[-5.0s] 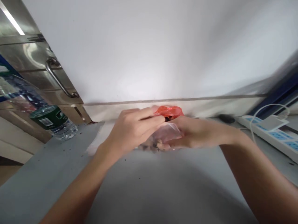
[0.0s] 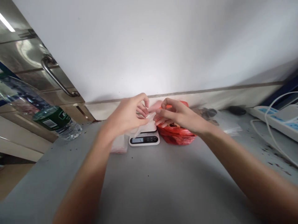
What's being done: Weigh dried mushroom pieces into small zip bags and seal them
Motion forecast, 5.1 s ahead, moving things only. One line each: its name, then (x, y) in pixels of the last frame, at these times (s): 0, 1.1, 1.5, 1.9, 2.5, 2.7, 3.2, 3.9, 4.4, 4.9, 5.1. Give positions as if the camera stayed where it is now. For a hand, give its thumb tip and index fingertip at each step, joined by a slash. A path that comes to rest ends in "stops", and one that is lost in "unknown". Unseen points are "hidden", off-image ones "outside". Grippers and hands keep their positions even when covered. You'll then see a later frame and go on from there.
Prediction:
clear zip bag with pale piece: (145, 123) (155, 119) (148, 114) (156, 121) (157, 121) (158, 121) (159, 120) (155, 116) stops
pale round mushroom piece: (177, 122) (177, 122) (177, 122) (176, 121) (176, 120) (177, 115) (178, 125) (175, 123) (158, 113) hidden hidden
left hand: (149, 118)/(147, 110) (165, 136)/(163, 94) (157, 125)/(153, 105) (164, 134)/(162, 110) (165, 132)/(162, 109) (167, 132)/(162, 108) (169, 132)/(163, 107) (166, 127)/(157, 104) (169, 126)/(158, 99) (164, 125)/(156, 99) (166, 128)/(159, 100)
right hand: (152, 113)/(163, 111) (156, 125)/(148, 108) (169, 114)/(171, 116) (178, 123)/(180, 125) (177, 123)/(184, 126) (182, 119)/(177, 119) (175, 116)/(177, 115) (175, 128)/(176, 127) (160, 118)/(162, 115) (181, 128)/(180, 128) (180, 121)/(181, 124)

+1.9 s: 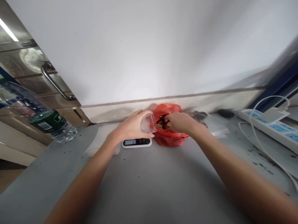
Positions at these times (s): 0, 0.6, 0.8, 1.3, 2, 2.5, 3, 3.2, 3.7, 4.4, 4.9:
clear zip bag with pale piece: (147, 124) (148, 124) (149, 124) (150, 123) (146, 120) (145, 118) (145, 119) (146, 119) (145, 120) stops
pale round mushroom piece: (169, 125) (167, 123) (167, 119) (167, 128) (165, 127) (147, 116) hidden hidden hidden hidden hidden
left hand: (154, 136)/(153, 114) (155, 135)/(153, 113) (156, 135)/(153, 112) (158, 135)/(154, 111) (155, 130)/(149, 108) (157, 128)/(149, 104) (153, 128)/(147, 104) (155, 130)/(150, 104) (155, 131)/(149, 106) (154, 135)/(150, 106) (153, 133)/(150, 105)
right hand: (169, 126)/(170, 128) (167, 126)/(173, 129) (171, 123)/(167, 122) (164, 119)/(166, 118) (166, 131)/(167, 130) (148, 121)/(151, 118) (171, 131)/(170, 131) (170, 125)/(170, 127) (152, 122)/(151, 122) (159, 128)/(160, 124) (158, 125)/(146, 124)

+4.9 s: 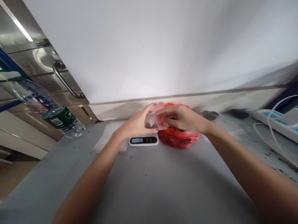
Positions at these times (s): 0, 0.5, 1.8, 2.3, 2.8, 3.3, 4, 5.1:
clear zip bag with pale piece: (153, 119) (145, 125) (145, 126) (143, 121) (151, 135) (155, 111) (158, 120) (160, 116)
pale round mushroom piece: hidden hidden hidden (140, 122) (148, 151) (150, 120) (152, 129) (152, 127)
left hand: (162, 131)/(159, 103) (133, 124)/(145, 120) (144, 123)/(141, 119) (133, 119)/(137, 113) (141, 126)/(130, 133) (146, 101)/(143, 105) (157, 107)/(160, 111) (149, 101)/(146, 106)
right hand: (166, 123)/(154, 122) (157, 134)/(145, 135) (167, 125)/(166, 127) (153, 129)/(147, 130) (160, 122)/(170, 126) (170, 105)/(170, 103) (164, 109)/(162, 109) (174, 107)/(178, 110)

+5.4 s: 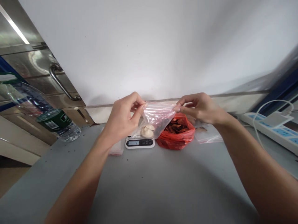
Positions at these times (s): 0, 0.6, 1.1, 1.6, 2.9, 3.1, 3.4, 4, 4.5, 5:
clear zip bag with pale piece: (156, 119) (170, 124) (208, 105) (206, 119) (210, 123) stops
clear zip bag with dark pieces: hidden hidden hidden hidden hidden hidden (110, 142) (110, 141) (109, 139) (142, 120)
pale round mushroom piece: (148, 131) (163, 134) (196, 110) (206, 109) (210, 116) stops
left hand: (144, 106)/(143, 110) (168, 129)/(165, 120) (172, 116)/(168, 107) (172, 136)/(171, 135) (126, 134)/(127, 136) (115, 140)/(110, 137) (120, 148)/(110, 137) (123, 141)/(112, 141) (123, 133)/(108, 138) (138, 108)/(138, 120)
right hand: (170, 110)/(177, 113) (169, 123)/(173, 130) (207, 107)/(197, 108) (204, 126)/(199, 116) (146, 128)/(153, 135) (142, 135)/(147, 141) (146, 136)/(149, 142) (150, 133)/(151, 139) (150, 134)/(152, 140) (142, 125)/(157, 133)

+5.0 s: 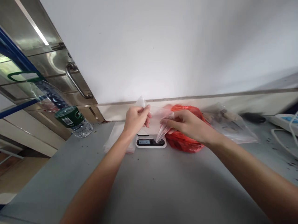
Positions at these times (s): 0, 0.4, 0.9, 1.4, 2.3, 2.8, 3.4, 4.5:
clear zip bag with dark pieces: (155, 118) (161, 119) (158, 111) (164, 125) (160, 123) (165, 126) stops
dark dried mushroom piece: hidden hidden hidden hidden hidden hidden (184, 129) (196, 113)
left hand: (150, 106)/(150, 118) (164, 124)/(161, 129) (171, 123)/(168, 127) (169, 145)/(175, 102) (174, 134)/(166, 107) (177, 135)/(170, 109) (180, 137)/(173, 112) (180, 138)/(169, 116)
right hand: (156, 123)/(172, 132) (165, 123)/(166, 116) (169, 123)/(166, 120) (171, 126)/(173, 131) (179, 112)/(182, 116) (182, 137)/(176, 132) (186, 135)/(179, 134) (189, 121)/(185, 117)

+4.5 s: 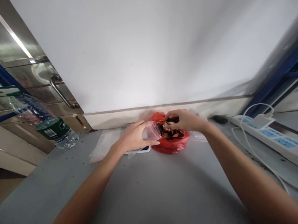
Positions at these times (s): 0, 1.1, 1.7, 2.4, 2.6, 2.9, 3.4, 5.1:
clear zip bag with dark pieces: (148, 134) (145, 135) (137, 125) (146, 136) (146, 136) (146, 136) hidden (138, 136)
dark dried mushroom piece: (173, 119) (135, 152) (138, 139) (131, 152) (131, 153) (132, 153) hidden hidden
bunch of brown dried mushroom pieces: hidden hidden hidden (173, 124) (172, 122) (164, 127) (155, 121) (137, 137)
left hand: (160, 142)/(152, 123) (160, 139)/(153, 120) (142, 112)/(139, 110) (159, 140)/(154, 125) (159, 141)/(154, 125) (160, 139)/(157, 120) unknown
right hand: (168, 127)/(165, 123) (153, 136)/(149, 131) (167, 138)/(161, 136) (170, 126)/(172, 129) (167, 122)/(171, 124) (159, 126)/(165, 129) (152, 121)/(148, 118) (165, 130)/(161, 133)

